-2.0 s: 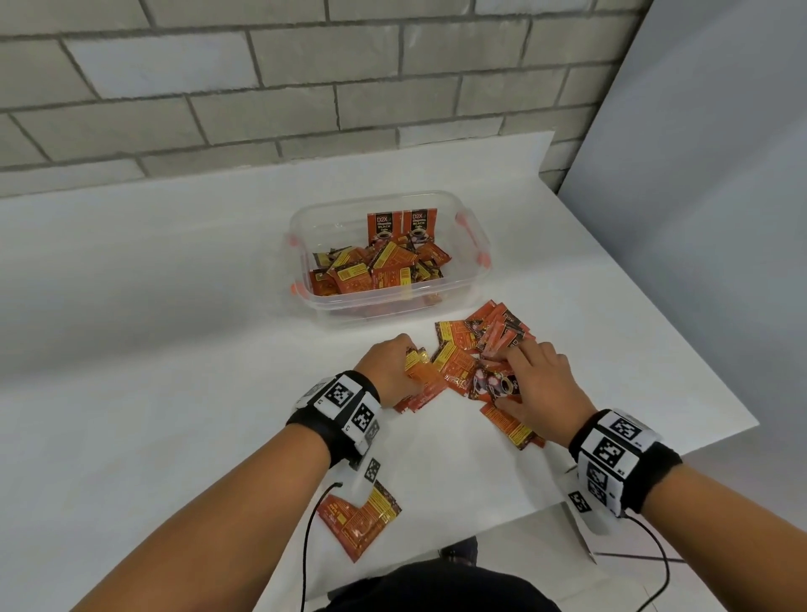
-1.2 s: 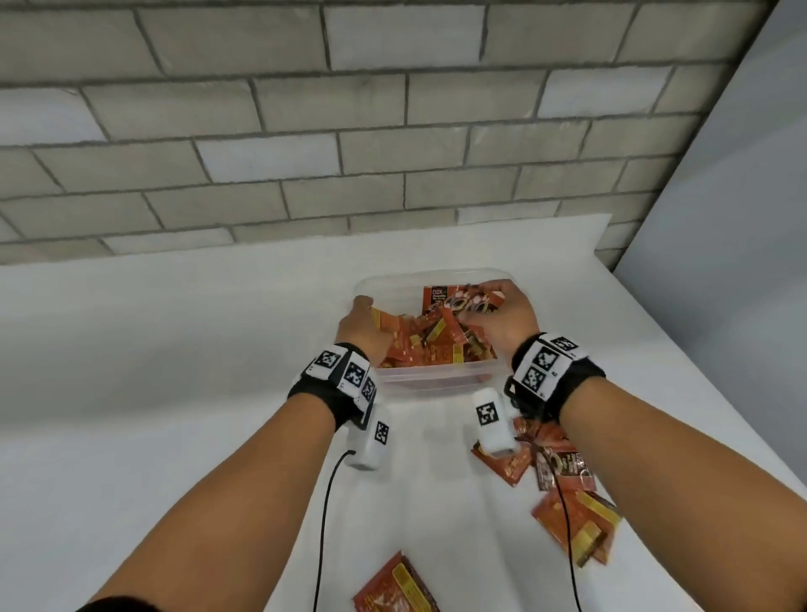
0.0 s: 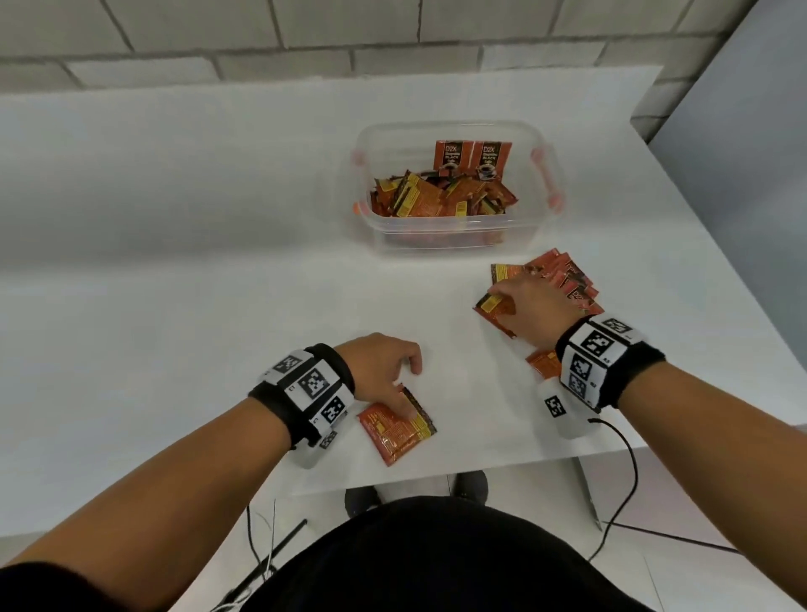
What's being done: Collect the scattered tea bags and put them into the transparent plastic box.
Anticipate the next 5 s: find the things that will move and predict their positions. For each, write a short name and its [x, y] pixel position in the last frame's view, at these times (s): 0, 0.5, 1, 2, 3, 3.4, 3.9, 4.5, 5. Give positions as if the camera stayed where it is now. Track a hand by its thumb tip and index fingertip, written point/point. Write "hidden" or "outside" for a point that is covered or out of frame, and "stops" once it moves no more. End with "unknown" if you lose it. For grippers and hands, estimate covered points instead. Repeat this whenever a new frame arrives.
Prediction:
orange tea bag with yellow label: [397, 424] [393, 353] [398, 347] [417, 342] [518, 302] [534, 307] [487, 233] hidden hidden
orange tea bag with yellow label: hidden [401, 423] [401, 423] [419, 370] hidden hidden hidden hidden hidden
bunch of orange and yellow tea bags: [496, 310] [486, 300] [489, 296] [550, 365] [591, 360] [582, 366] [576, 266] [458, 188] [461, 188]
left hand: [418, 416]/[417, 375] [410, 354]/[398, 327] [403, 351]/[405, 315] [438, 380]/[436, 321] [538, 327]/[525, 281] [549, 327]/[533, 273] [516, 232]/[477, 208] [435, 181]/[395, 149] [506, 212]/[497, 207]
right hand: [499, 312]/[489, 290] [481, 319]/[483, 280] [483, 317]/[491, 261] [551, 391]/[529, 336] [583, 373]/[599, 334] [570, 376]/[598, 345] [566, 277]/[568, 254] [459, 178]/[474, 172] [583, 232]/[586, 229]

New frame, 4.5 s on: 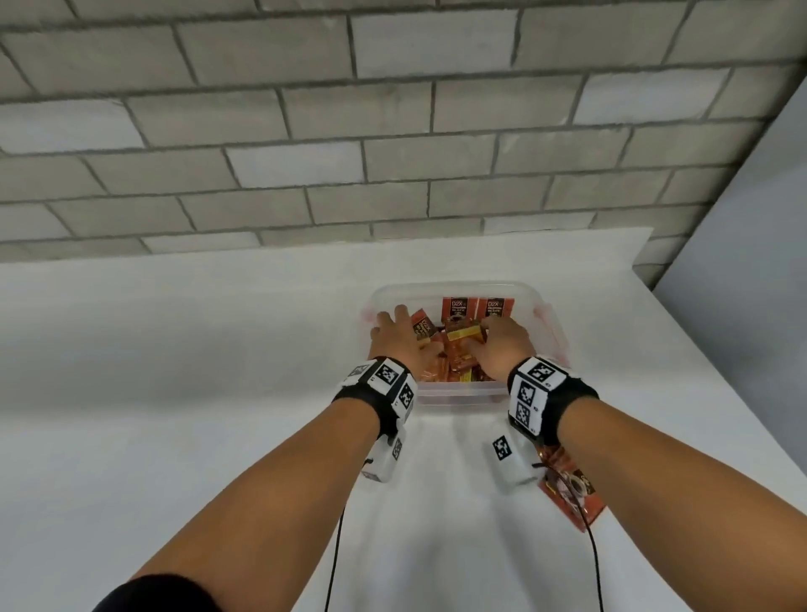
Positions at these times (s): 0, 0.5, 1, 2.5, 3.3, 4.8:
handful of orange tea bags: hidden [526, 447] [532, 461] [551, 488] [569, 475] [478, 403]
handful of orange and black tea bags: hidden [581, 473] [580, 475] [588, 476] [625, 472] [589, 386]
left hand: [439, 343]/[403, 311] [504, 390]/[494, 383] [531, 463]/[523, 438] [561, 522]/[535, 475] [582, 470]/[557, 430] [468, 397]/[486, 388]
right hand: [462, 338]/[478, 329] [589, 404]/[592, 401] [569, 494]/[590, 456] [578, 483]/[586, 456] [603, 466]/[610, 451] [609, 390]/[595, 377]

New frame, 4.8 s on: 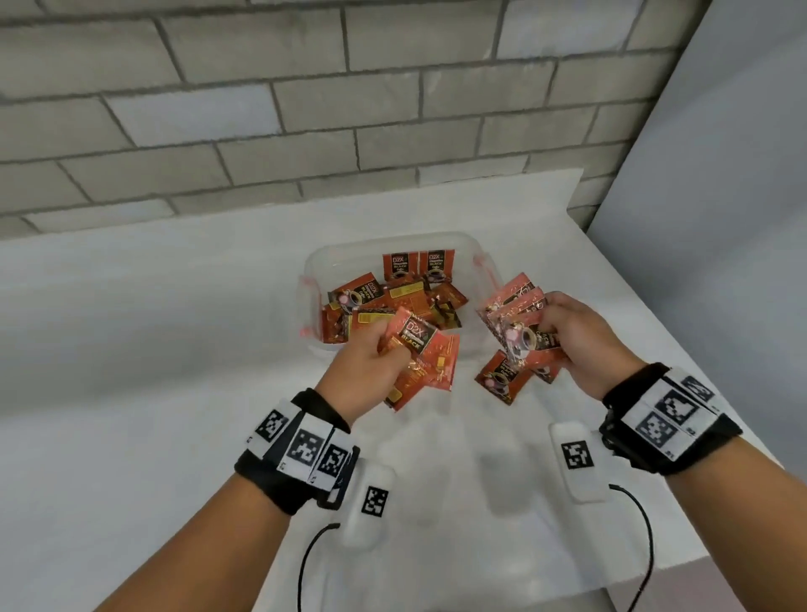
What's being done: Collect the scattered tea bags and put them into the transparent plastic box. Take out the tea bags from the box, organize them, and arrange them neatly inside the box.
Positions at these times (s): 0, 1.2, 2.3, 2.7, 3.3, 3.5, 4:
transparent plastic box: [401, 295] [401, 295] [401, 295] [393, 299] [405, 378] [407, 410] [410, 435]
handful of orange tea bags: [419, 353] [383, 316] hidden hidden hidden hidden hidden
handful of orange and black tea bags: [521, 323] [401, 283] hidden hidden hidden hidden hidden
orange and black tea bag: [503, 377] [503, 377] [354, 307] [318, 509] stops
orange and black tea bag: [547, 368] [535, 357] [450, 308] [410, 486] stops
left hand: [407, 348]/[423, 337] [425, 336]/[422, 332] [354, 308]/[349, 298] [322, 321]/[294, 294] [311, 408]/[291, 405] [297, 431]/[279, 446] [290, 440]/[282, 401]
right hand: [541, 326]/[527, 315] [530, 356]/[531, 333] [453, 297]/[452, 276] [464, 289]/[485, 261] [511, 369]/[511, 334] [517, 385]/[520, 365] [532, 399]/[522, 376]

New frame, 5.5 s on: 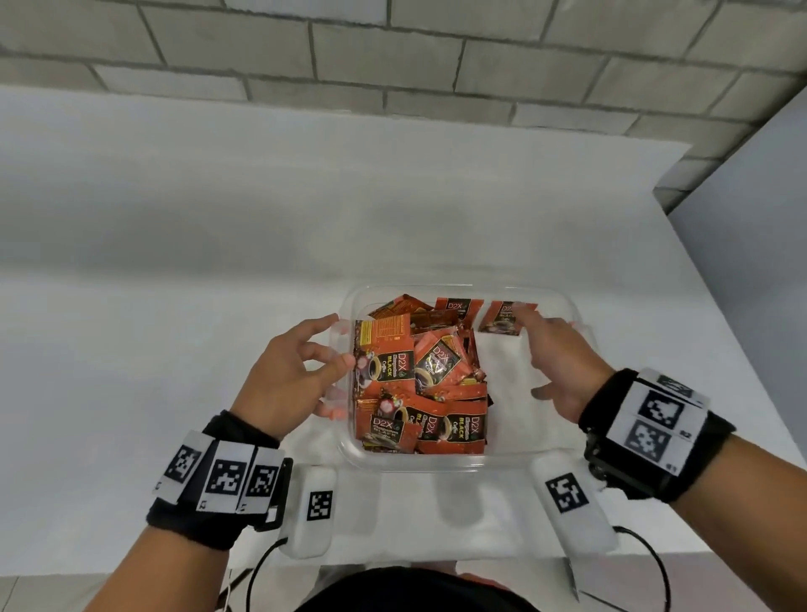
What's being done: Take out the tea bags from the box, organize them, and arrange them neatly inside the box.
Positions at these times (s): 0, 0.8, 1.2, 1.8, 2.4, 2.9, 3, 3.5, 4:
stack of orange tea bags: hidden hidden [443, 371] [429, 370] [428, 365] [423, 388] [423, 387] [460, 376] [478, 194]
left hand: [352, 355]/[341, 313] [354, 355]/[343, 315] [354, 353]/[339, 314] [353, 351]/[339, 315] [354, 351]/[340, 315] [353, 350]/[340, 315] [354, 350]/[339, 315] [327, 330]/[315, 305] [486, 193]/[508, 218]
right hand: [514, 304]/[527, 322] [416, 294]/[420, 332] [455, 322]/[444, 367] [437, 319]/[420, 363] [446, 415]/[436, 328] [422, 442]/[411, 386] [424, 436]/[411, 385] [459, 400]/[453, 370] [469, 239]/[482, 195]

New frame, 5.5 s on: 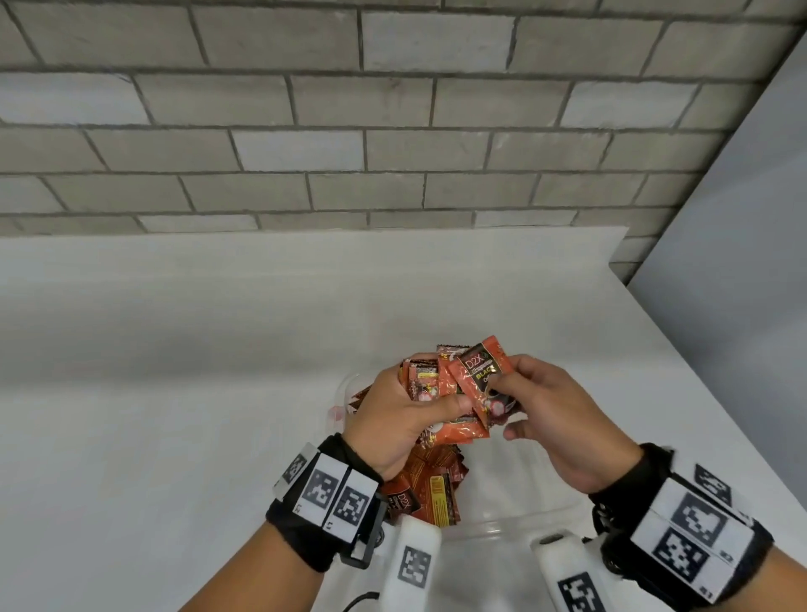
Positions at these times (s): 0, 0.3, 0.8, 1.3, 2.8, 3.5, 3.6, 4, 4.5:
stack of orange tea bags: [454, 391] [451, 389] [445, 370] [452, 361] [464, 396] [461, 397] [451, 399] [365, 361] [354, 366]
orange and black tea bag: hidden hidden hidden hidden hidden [475, 398] [477, 393] [504, 382] [486, 397]
left hand: [476, 402]/[469, 370] [448, 398]/[451, 370] [443, 376]/[442, 352] [455, 346]/[462, 337] [484, 395]/[481, 390] [486, 375]/[494, 356] [471, 361]/[489, 358] [378, 330]/[389, 325] [366, 336]/[378, 332]
right hand: [489, 376]/[477, 375] [500, 367]/[489, 362] [494, 357]/[486, 341] [480, 355]/[469, 344] [437, 454]/[434, 346] [484, 375]/[482, 348] [488, 375]/[482, 356] [516, 367]/[513, 369] [506, 385]/[499, 386]

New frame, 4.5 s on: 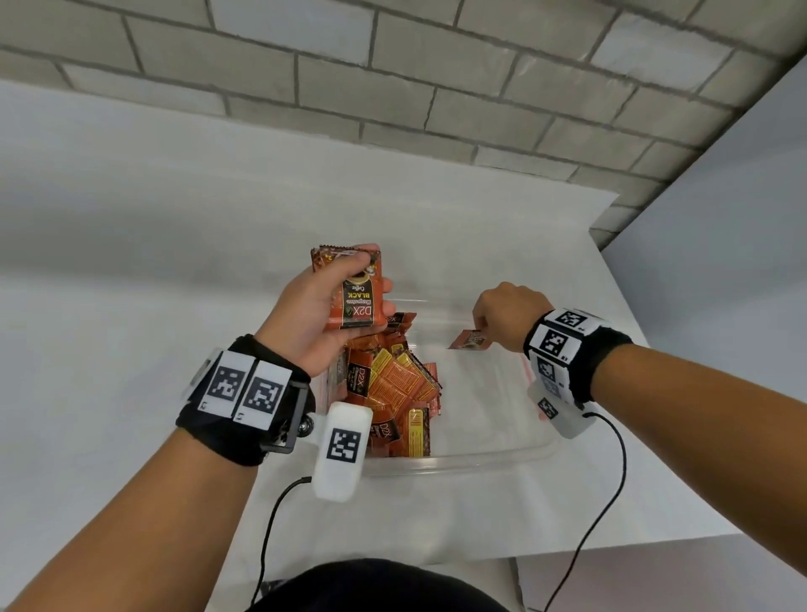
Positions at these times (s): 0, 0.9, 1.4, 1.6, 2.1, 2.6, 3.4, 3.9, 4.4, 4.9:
stack of orange tea bags: [349, 288] [348, 287] [344, 286] [344, 287] [404, 304] [438, 319] [401, 301] [369, 310] [358, 308] [366, 313]
orange and black tea bag: hidden hidden hidden hidden [412, 312] [468, 322] [497, 290] [465, 334] [462, 336] [459, 336]
left hand: [369, 255]/[380, 254] [366, 256]/[376, 258] [361, 254]/[371, 256] [361, 254]/[371, 258] [420, 293]/[429, 271] [464, 313]/[465, 276] [433, 274]/[429, 257] [393, 275]/[398, 260] [381, 275]/[390, 261] [388, 280]/[396, 267]
right hand: [491, 330]/[483, 331] [486, 311]/[481, 317] [477, 312]/[482, 309] [475, 313]/[483, 310] [447, 267]/[448, 250] [473, 292]/[466, 268] [522, 295]/[524, 282] [480, 324]/[469, 324] [478, 325]/[472, 328] [476, 314]/[484, 318]

